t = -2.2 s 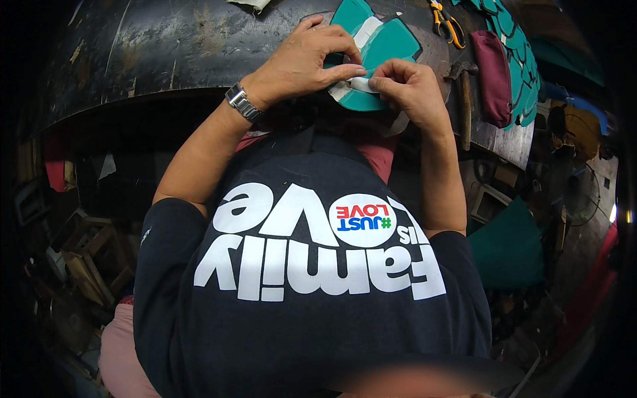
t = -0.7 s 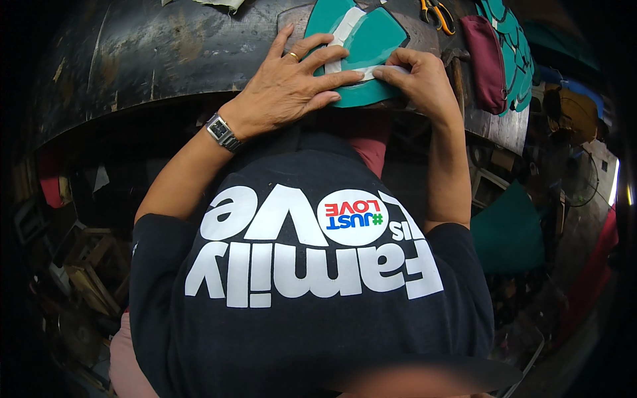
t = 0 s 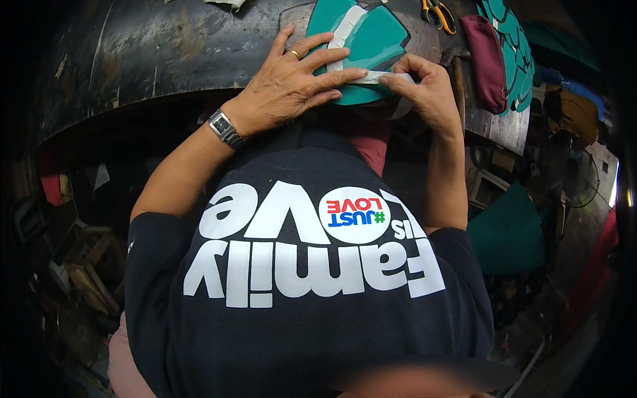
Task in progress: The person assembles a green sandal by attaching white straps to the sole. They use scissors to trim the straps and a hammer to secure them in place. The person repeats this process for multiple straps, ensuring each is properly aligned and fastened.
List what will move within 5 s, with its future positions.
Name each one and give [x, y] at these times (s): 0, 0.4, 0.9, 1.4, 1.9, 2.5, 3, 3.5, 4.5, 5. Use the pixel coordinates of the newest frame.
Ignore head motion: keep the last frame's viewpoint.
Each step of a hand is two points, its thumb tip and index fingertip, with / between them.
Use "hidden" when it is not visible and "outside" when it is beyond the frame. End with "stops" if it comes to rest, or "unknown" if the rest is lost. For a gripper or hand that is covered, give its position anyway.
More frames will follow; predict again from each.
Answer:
green shoe upper piece: [358, 50] [360, 51] [362, 44] [369, 45] [368, 42] [361, 45] [364, 44] [370, 43] [372, 33] [355, 40]
white fabric strip: [382, 78] [383, 75] [384, 72] [387, 74] [391, 72] [392, 76] [397, 63] [403, 55] [408, 56] [390, 79]
left hand: [335, 97]/[361, 74] [333, 97]/[358, 80] [353, 85]/[366, 63] [357, 79]/[360, 64] [354, 82]/[360, 70] [354, 98]/[371, 73] [356, 98]/[372, 71] [369, 96]/[381, 63] [388, 95]/[400, 48] [356, 82]/[374, 58]
right hand: [383, 78]/[395, 82] [380, 74]/[393, 78] [380, 71]/[394, 70] [381, 73]/[392, 74] [379, 70]/[393, 68] [395, 86]/[413, 86] [406, 54]/[419, 57] [395, 51]/[410, 55] [404, 45]/[412, 46] [393, 91]/[391, 67]

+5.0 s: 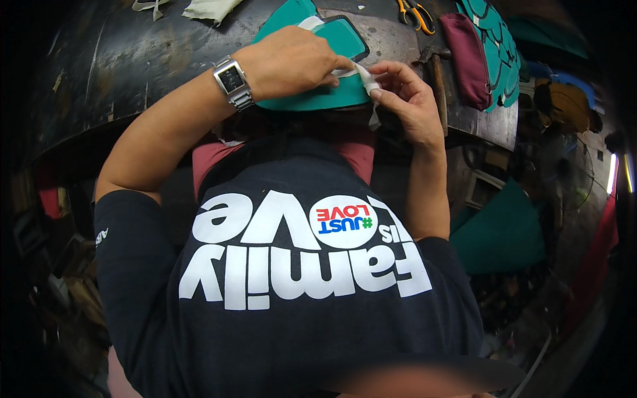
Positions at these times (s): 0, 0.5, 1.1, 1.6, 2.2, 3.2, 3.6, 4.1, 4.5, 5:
green shoe upper piece: [333, 48] [314, 40] [316, 37] [322, 39] [319, 37] [305, 55] [312, 55] [333, 64] stops
white fabric strip: [369, 83] [336, 87] [329, 93] [325, 95] [324, 96] [191, 43] [256, 44] [286, 41] stops
orange-handled scissors: [412, 13] [412, 13] [425, 6] [390, 131] [381, 125] outside [396, 2] stops
wooden-handled hammer: [438, 82] [438, 82] [438, 82] [438, 82] [438, 82] [438, 82] [433, 77] [447, 87] [383, 49] [367, 57]
left hand: [336, 88]/[352, 64] [350, 89]/[352, 61] [339, 74]/[330, 72] [338, 71]/[326, 69] [335, 71]/[326, 69] [200, 53]/[210, 44] [264, 60]/[262, 45] [291, 61]/[285, 40] stops
right hand: [372, 94]/[369, 71] [405, 40]/[402, 27] [430, 10]/[425, 2] [417, 156]/[378, 125] [413, 138]/[366, 120] [409, 3]/outside [433, 85]/[439, 65] [451, 97]/[454, 80] [381, 61]/[386, 35] [368, 67]/[377, 40]

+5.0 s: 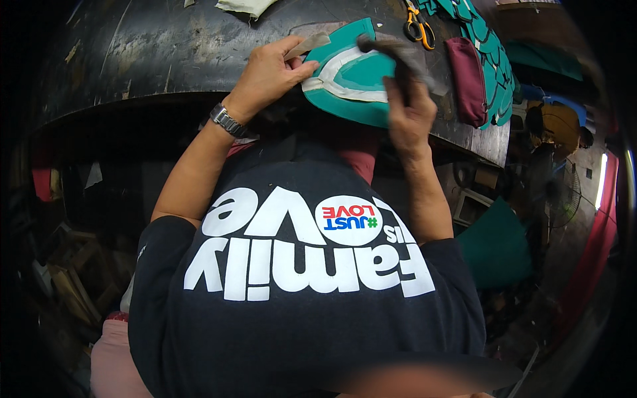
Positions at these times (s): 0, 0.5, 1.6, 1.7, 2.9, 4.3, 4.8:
white fabric strip: [311, 44] [311, 46] [315, 47] [307, 44] [295, 33] [295, 36] [292, 41]
wooden-handled hammer: [402, 68] [381, 80] [398, 101] [417, 93] [421, 96] [446, 104] [466, 124]
left hand: [314, 67]/[311, 44] [313, 63]/[311, 42] [325, 65]/[308, 58] [313, 56]/[297, 53] [305, 53]/[291, 51] [305, 50]/[293, 48] [297, 56]/[287, 53]
right hand: [384, 80]/[395, 56] [374, 100]/[382, 74] [389, 114]/[394, 90] [401, 114]/[414, 88] [409, 106]/[418, 86] [440, 103]/[450, 91] [324, 109]/[324, 68]

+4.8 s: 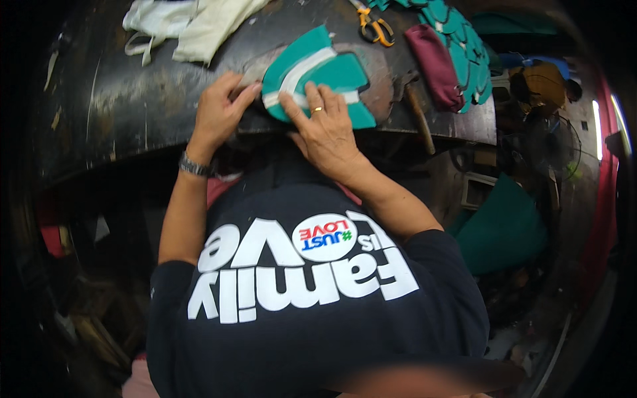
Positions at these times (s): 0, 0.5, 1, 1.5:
green shoe upper piece: [315, 80] [388, 94] outside outside
left hand: [256, 89]/[248, 88] [240, 81]/[249, 85] [242, 85]/[249, 88] [245, 89]/[249, 90]
right hand: [295, 133]/[283, 94] [454, 98]/[449, 71] outside [435, 19]/[452, 20]

